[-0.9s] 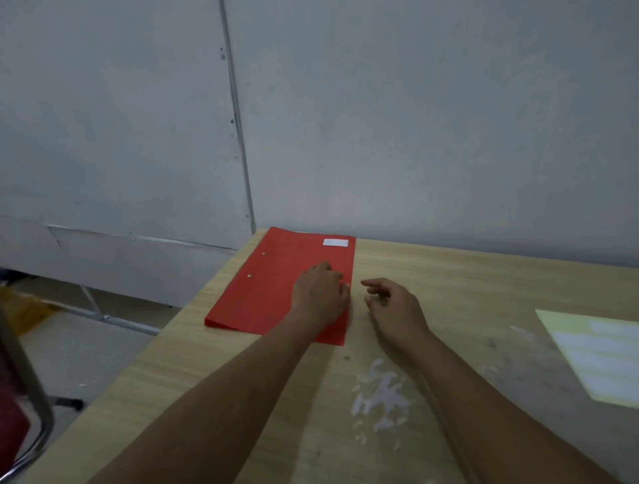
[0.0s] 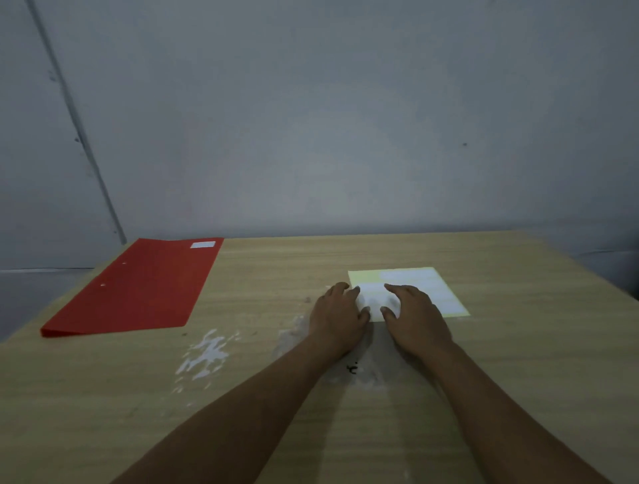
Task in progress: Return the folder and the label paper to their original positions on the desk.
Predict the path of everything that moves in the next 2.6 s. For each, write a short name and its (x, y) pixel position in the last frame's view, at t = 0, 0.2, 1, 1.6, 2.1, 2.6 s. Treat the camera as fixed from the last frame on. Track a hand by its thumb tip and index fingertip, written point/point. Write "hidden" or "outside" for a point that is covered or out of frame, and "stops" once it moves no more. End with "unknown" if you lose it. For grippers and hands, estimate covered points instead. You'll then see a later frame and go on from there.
white label sheet with yellow backing: (404, 292) (403, 293) (415, 286) (460, 272) (480, 260) (482, 257)
left hand: (368, 308)/(357, 288) (387, 307)/(374, 284) (411, 301)/(397, 284) (461, 279)/(449, 266) (479, 263)/(467, 250) (481, 258)/(469, 247)
right hand: (385, 309)/(391, 286) (404, 309)/(411, 285) (430, 304)/(426, 289) (483, 280)/(476, 269) (500, 264)/(494, 256) (499, 263)/(494, 253)

